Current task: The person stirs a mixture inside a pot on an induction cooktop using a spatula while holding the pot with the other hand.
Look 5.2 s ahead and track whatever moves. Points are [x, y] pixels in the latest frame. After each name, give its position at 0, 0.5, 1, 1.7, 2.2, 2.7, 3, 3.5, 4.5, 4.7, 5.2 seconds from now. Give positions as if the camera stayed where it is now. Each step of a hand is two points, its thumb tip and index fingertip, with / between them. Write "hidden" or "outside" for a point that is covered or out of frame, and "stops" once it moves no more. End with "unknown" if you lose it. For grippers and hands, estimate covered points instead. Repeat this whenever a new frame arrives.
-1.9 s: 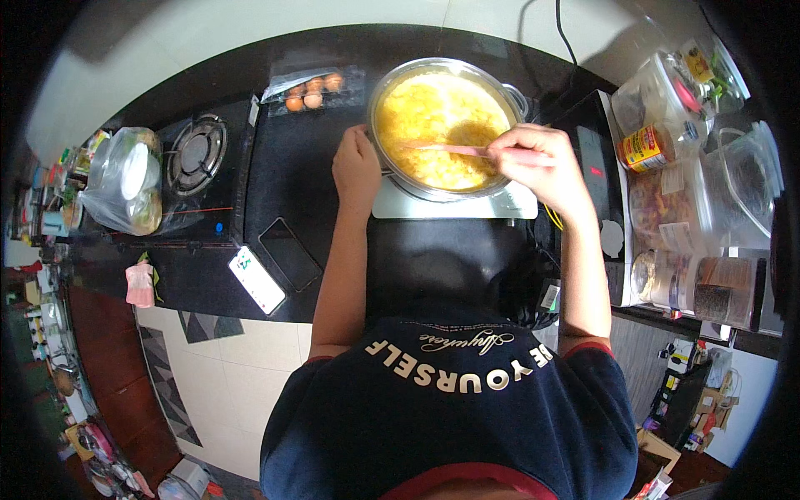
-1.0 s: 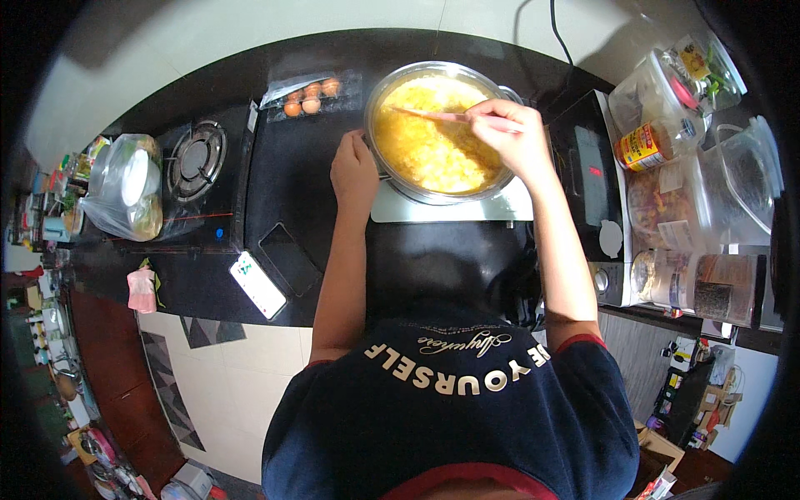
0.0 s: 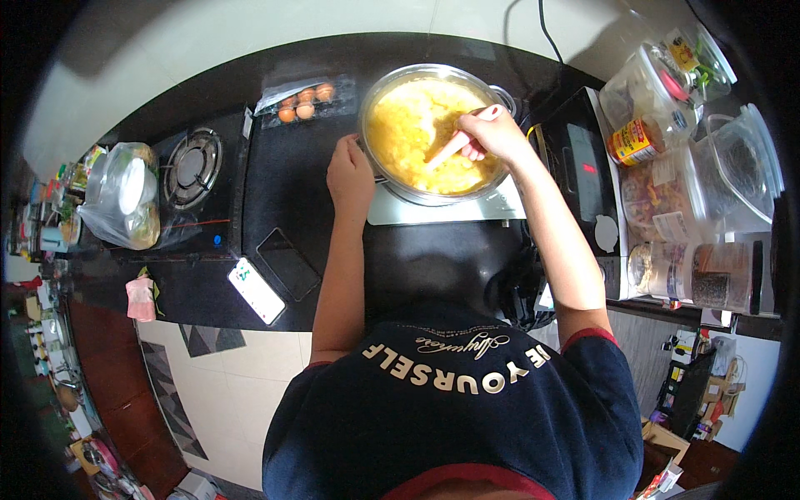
pink silicone spatula: [452, 146] [472, 110] [469, 152] [504, 132] [473, 144] [483, 103] [481, 141] [474, 166] [485, 129] [478, 148] [473, 127]
right hand: [458, 120]/[458, 138] [509, 97]/[497, 108] [479, 149]/[482, 148] [518, 116]/[523, 124] [496, 120]/[486, 133] [502, 95]/[500, 99] [487, 132]/[490, 134] [499, 160]/[500, 157] [487, 113]/[494, 120] [488, 121]/[490, 134] [500, 104]/[492, 117]

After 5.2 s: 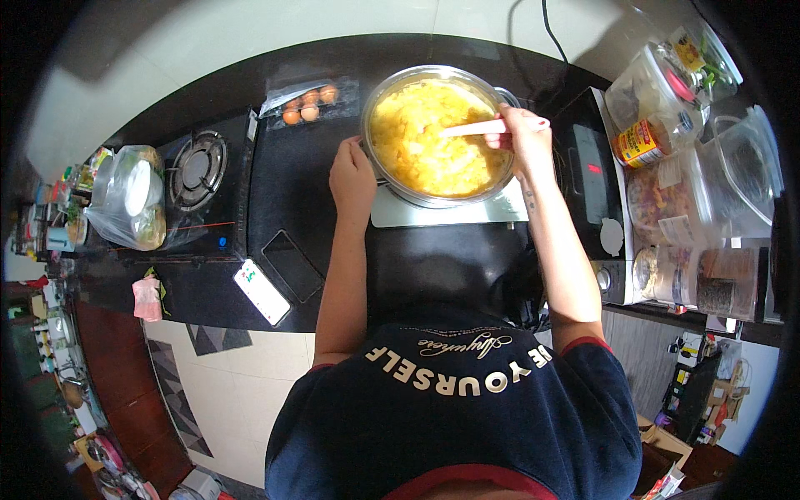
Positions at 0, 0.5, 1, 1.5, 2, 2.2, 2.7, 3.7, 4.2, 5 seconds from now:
pink silicone spatula: [476, 129] [462, 144] [475, 120] [456, 148] [506, 86] [483, 103] [487, 132] [509, 175] [461, 137] [517, 107]
right hand: [503, 105]/[495, 118] [469, 145]/[474, 145] [510, 104]/[509, 105] [460, 145]/[466, 144] [530, 74]/[532, 78] [495, 97]/[496, 99] [517, 114]/[522, 116] [541, 145]/[533, 151] [489, 119]/[481, 108] [536, 96]/[546, 98]

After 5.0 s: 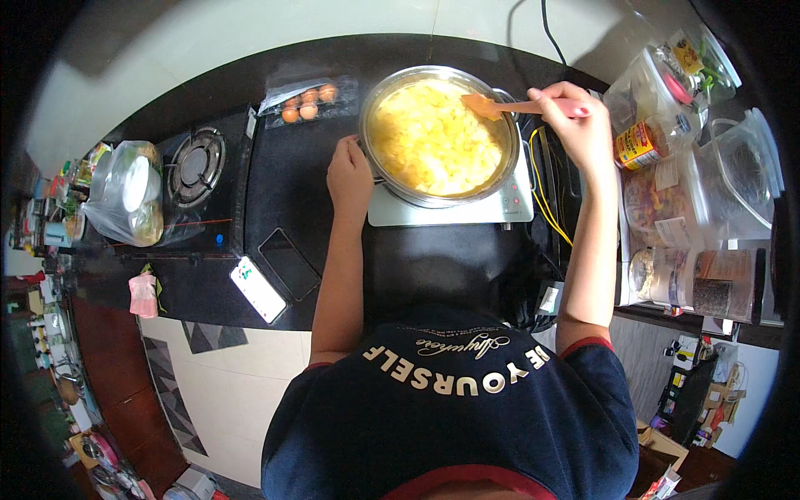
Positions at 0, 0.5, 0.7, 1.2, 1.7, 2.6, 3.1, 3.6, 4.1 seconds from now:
pink silicone spatula: [515, 107] [492, 136] [483, 138] [436, 175] [519, 136] [504, 166] [453, 171] [470, 156] [525, 117]
right hand: [534, 97]/[545, 99] [517, 115]/[510, 135] [511, 115]/[504, 136] [436, 174]/[455, 183] [541, 111]/[544, 134] [533, 148]/[521, 162] [483, 160]/[488, 181] [474, 151]/[489, 160] [535, 97]/[550, 115]

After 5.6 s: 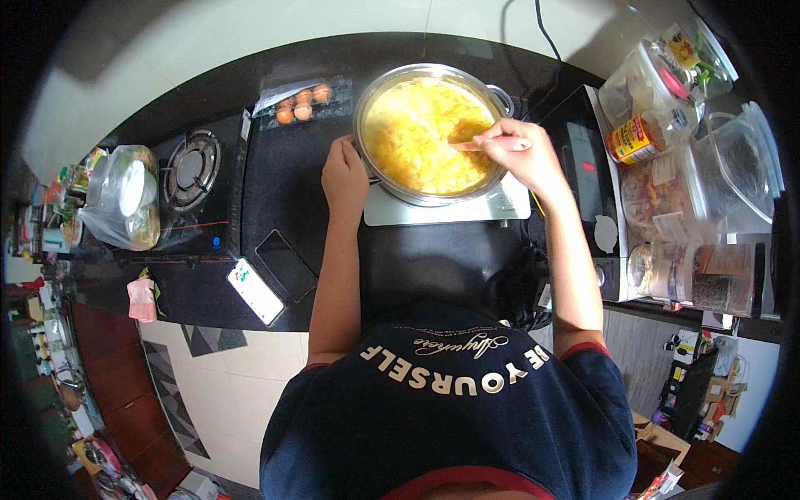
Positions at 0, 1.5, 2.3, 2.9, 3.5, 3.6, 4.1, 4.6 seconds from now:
pink silicone spatula: [475, 146] [426, 174] [483, 126] [447, 144] [451, 134] [454, 148] [488, 90] [446, 113]
right hand: [487, 138]/[493, 140] [430, 174]/[447, 175] [479, 117]/[488, 125] [464, 120]/[462, 135] [460, 127]/[463, 131] [457, 144]/[465, 147] [508, 88]/[509, 87] [449, 103]/[453, 107]

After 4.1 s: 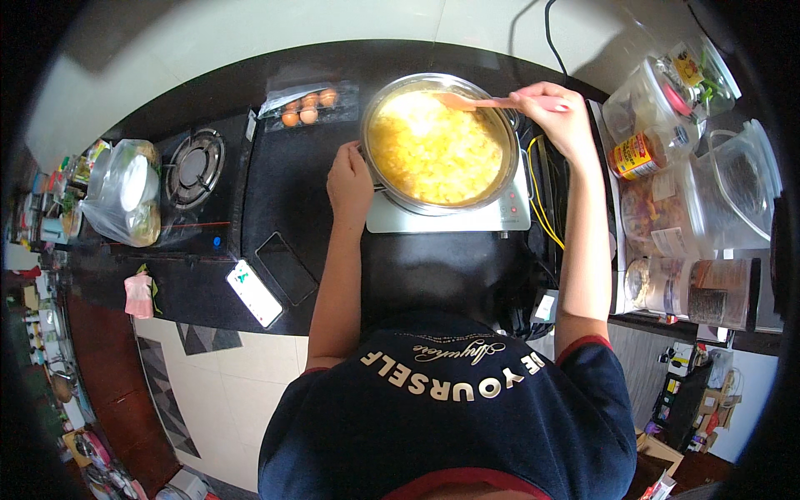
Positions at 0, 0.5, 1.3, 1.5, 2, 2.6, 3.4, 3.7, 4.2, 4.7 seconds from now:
pink silicone spatula: [495, 102] [452, 124] [440, 180] [419, 185] [480, 137] [452, 162] [465, 135] [459, 165] [440, 181] [462, 124]
right hand: [515, 101]/[515, 101] [456, 114]/[459, 118] [444, 183]/[454, 183] [421, 189]/[438, 185] [478, 127]/[486, 132] [459, 142]/[458, 156] [471, 132]/[473, 136] [457, 168]/[469, 168] [444, 188]/[455, 184] [462, 129]/[467, 126]

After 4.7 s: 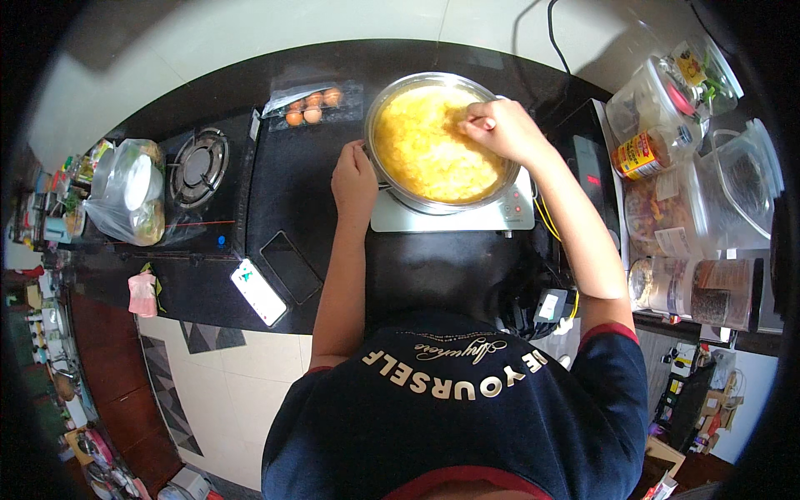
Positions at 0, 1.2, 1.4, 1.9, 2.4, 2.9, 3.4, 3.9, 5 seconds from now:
pink silicone spatula: [466, 124] [474, 125] [485, 120] [485, 166] [488, 111] [487, 170] [447, 190] [478, 138] [476, 119]
right hand: [466, 129]/[471, 126] [510, 117]/[499, 124] [512, 113]/[505, 124] [496, 160]/[497, 159] [510, 111]/[507, 110] [499, 168]/[500, 168] [455, 199]/[461, 192] [477, 138]/[483, 141] [509, 113]/[502, 123]

